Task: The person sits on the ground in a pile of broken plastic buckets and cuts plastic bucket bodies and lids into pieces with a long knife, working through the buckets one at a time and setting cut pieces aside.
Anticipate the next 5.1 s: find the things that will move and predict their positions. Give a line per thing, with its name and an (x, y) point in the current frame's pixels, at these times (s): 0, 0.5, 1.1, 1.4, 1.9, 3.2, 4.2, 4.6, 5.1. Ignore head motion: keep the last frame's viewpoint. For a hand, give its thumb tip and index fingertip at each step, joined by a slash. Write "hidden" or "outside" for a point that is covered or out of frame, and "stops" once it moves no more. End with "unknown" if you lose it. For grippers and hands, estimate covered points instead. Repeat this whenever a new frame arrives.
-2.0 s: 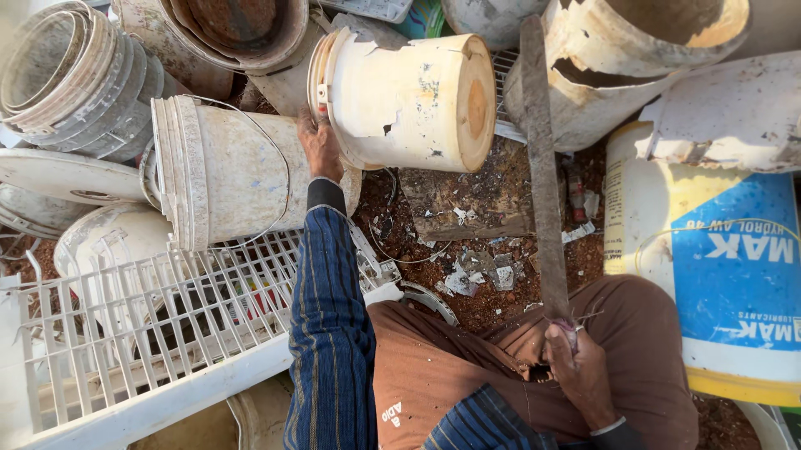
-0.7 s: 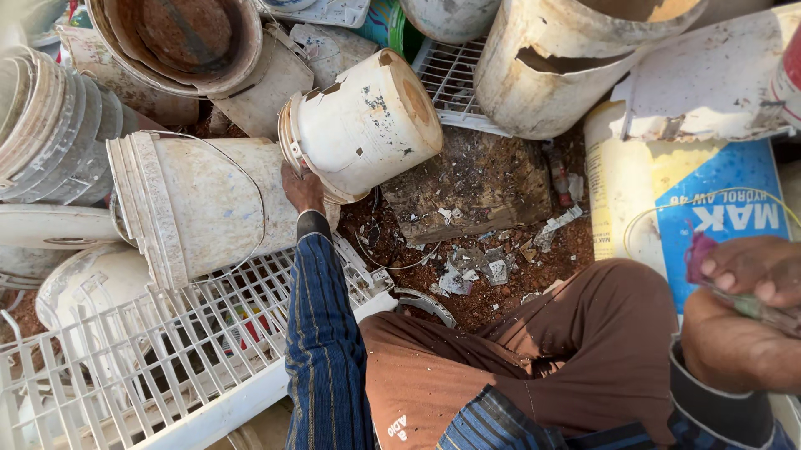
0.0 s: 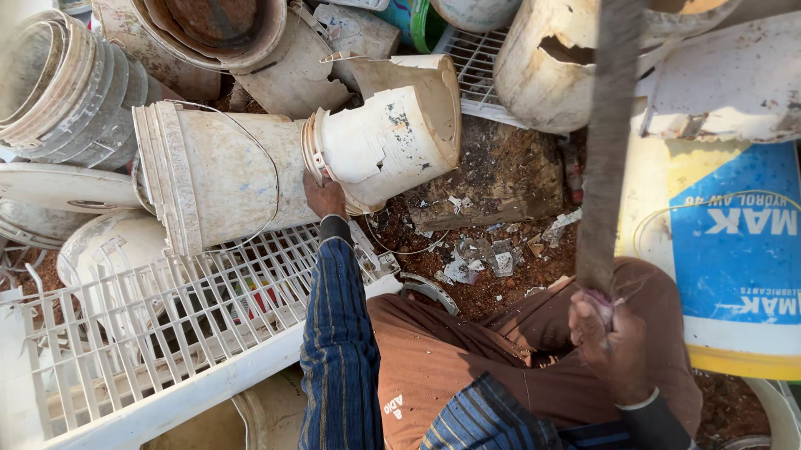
long knife: (609, 156) (512, 254) (542, 234) (530, 247) (502, 160) (482, 209) (515, 155) (432, 193) (451, 171)
cracked white bucket: (386, 135) (382, 147) (424, 131) (427, 146) (420, 145) (392, 235) (434, 188) (437, 184) (425, 165)
left hand: (324, 174)/(307, 162) (325, 182)/(313, 171) (354, 161)/(350, 145) (371, 191)/(378, 182) (333, 159)/(336, 140) (347, 210)/(339, 206) (393, 225)/(382, 222) (396, 223)/(392, 217) (383, 202)/(370, 196)
right hand: (580, 310)/(573, 310) (546, 333)/(556, 345) (565, 362)/(562, 384) (567, 371)/(577, 390) (508, 308)/(512, 304) (512, 329)/(510, 341) (518, 279)/(508, 277) (449, 240)/(467, 258) (487, 272)/(496, 279)

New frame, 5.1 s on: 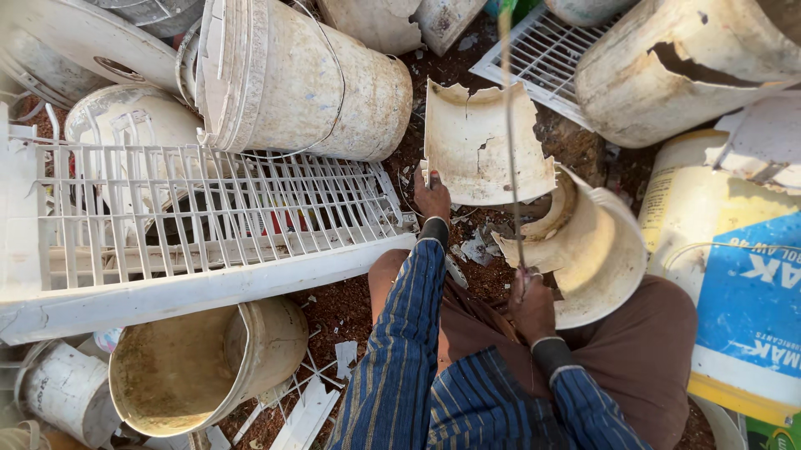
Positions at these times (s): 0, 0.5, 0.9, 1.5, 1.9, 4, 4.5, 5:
long knife: (512, 156) (641, 143) (504, 190) (499, 236) (602, 216) (517, 234) (581, 270) (587, 280)
cracked white bucket: (483, 144) (464, 103) (469, 96) (444, 100) (470, 108) hidden hidden hidden
curved white bucket half: (588, 250) (588, 250) (588, 250) (588, 250) (588, 250) (588, 250) (507, 230) (492, 240)
left hand: (430, 167)/(417, 158) (422, 135)/(407, 128) (427, 134)/(414, 123) (429, 131)/(418, 120) (463, 143)/(437, 148) (341, 229)/(293, 203) (546, 220)/(512, 218) (554, 227)/(509, 227)
right hand: (517, 262)/(520, 272) (564, 303)/(558, 293) (517, 310)/(530, 325) (514, 326)/(519, 335) (592, 352)/(581, 352) (532, 298)/(528, 298) (587, 311)/(585, 321) (602, 301)/(575, 313)

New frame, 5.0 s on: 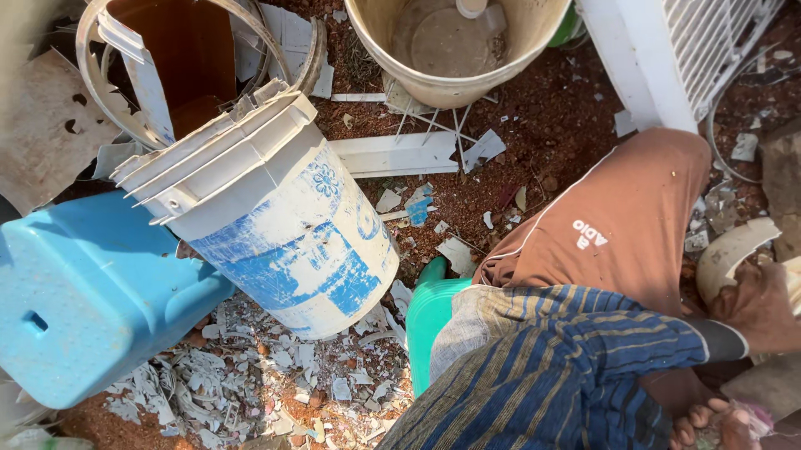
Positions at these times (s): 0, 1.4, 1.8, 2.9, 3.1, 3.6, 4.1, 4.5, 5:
long knife: (770, 385) outside outside outside outside (789, 276) outside outside outside
curved white bucket half: (751, 262) outside outside outside outside outside outside outside outside
left hand: outside/(759, 265) outside outside outside outside outside outside outside (769, 239)/(769, 213)
right hand: (745, 403)/(717, 385) outside/(778, 372) outside/(786, 286) outside/(755, 353) outside (684, 365)/(650, 359) outside/(654, 435) (688, 428)/(648, 411) (752, 374)/(700, 352)

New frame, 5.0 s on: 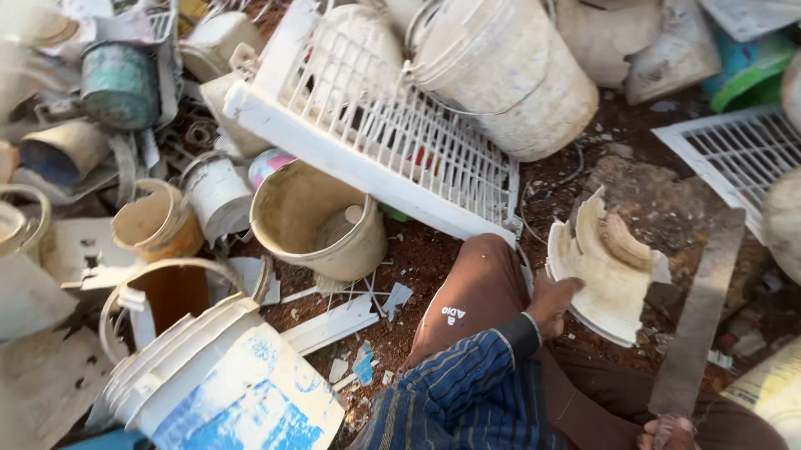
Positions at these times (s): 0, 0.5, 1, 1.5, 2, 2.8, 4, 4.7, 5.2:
long knife: (698, 319) (673, 309) (650, 300) (637, 298) (637, 310) (651, 322) (659, 312) (664, 278) (687, 259)
dirty beige bucket: (319, 222) (319, 222) (319, 222) (312, 232) (322, 284) (363, 132) (743, 158) (690, 129) (674, 122)
left hand: (581, 280)/(578, 265) (52, 165)/(24, 131) (356, 241)/(338, 225) (330, 249)/(324, 245) (206, 259)/(222, 250) (176, 140)/(175, 120) (694, 191)/(719, 159) (735, 159)/(723, 140) (730, 149)/(712, 138)

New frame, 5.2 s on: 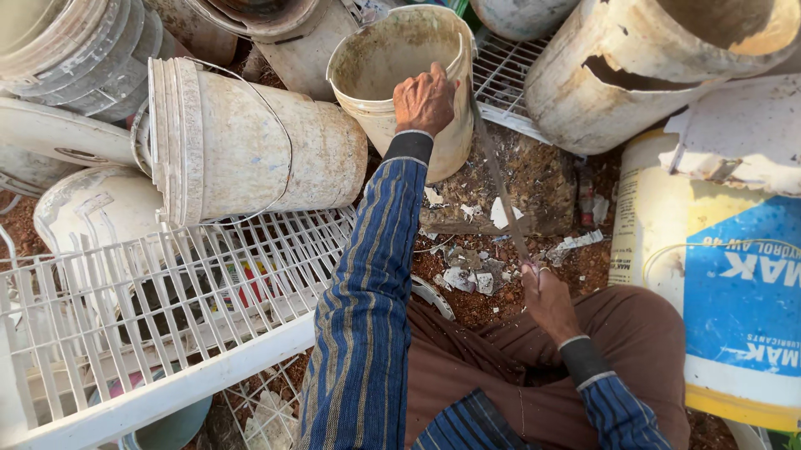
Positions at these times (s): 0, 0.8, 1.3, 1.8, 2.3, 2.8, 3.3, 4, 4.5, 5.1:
long knife: (498, 181) (495, 157) (496, 190) (521, 185) (516, 208) (505, 217) (575, 163) (536, 184) (776, 278) (496, 204)
dirty beige bucket: (403, 90) (400, 95) (398, 93) (396, 92) (397, 102) (391, 96) (398, 87) (445, 92) (429, 80) (405, 82)
left hand: (455, 86)/(438, 85) (442, 72)/(432, 74) (441, 73)/(436, 75) (441, 69)/(432, 72) (414, 64)/(401, 77) (418, 47)/(412, 53) (436, 64)/(427, 71) (402, 102)/(384, 101) (430, 93)/(389, 117) (409, 109)/(385, 72)
right hand: (521, 267)/(527, 287) (538, 266)/(533, 283) (544, 272)/(540, 296) (544, 276)/(539, 298) (556, 323)/(543, 337) (547, 279)/(549, 304) (595, 326)/(581, 335) (566, 328)/(550, 336) (653, 285)/(622, 279) (528, 272)/(539, 286)

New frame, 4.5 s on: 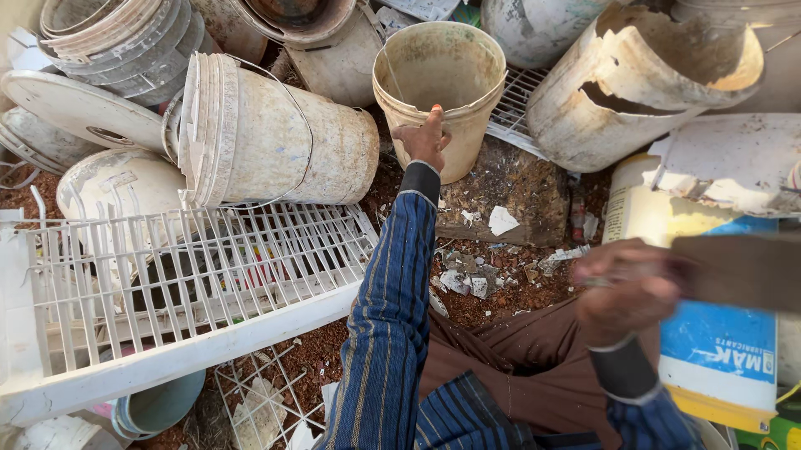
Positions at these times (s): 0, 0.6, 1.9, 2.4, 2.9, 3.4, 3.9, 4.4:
long knife: (732, 273) (494, 216) (497, 245) (569, 235) (747, 350) (497, 230) (517, 264) (543, 185)
dirty beige bucket: (441, 98) (419, 97) (424, 102) (429, 151) (424, 163) (420, 158) (424, 161) (416, 150)
left hand: (441, 109)/(402, 128) (421, 121)/(403, 86) (416, 122)/(403, 89) (379, 141)/(363, 136) (374, 163)/(350, 154) (373, 163)/(344, 168) (378, 161)/(349, 162) (371, 149)/(340, 156)
right hand: (630, 277)/(604, 276) (520, 280)/(530, 295) (522, 329)/(522, 353) (573, 364)/(564, 382) (621, 307)/(609, 309) (510, 304)/(515, 320) (554, 338)/(558, 347) (558, 328)/(558, 339)

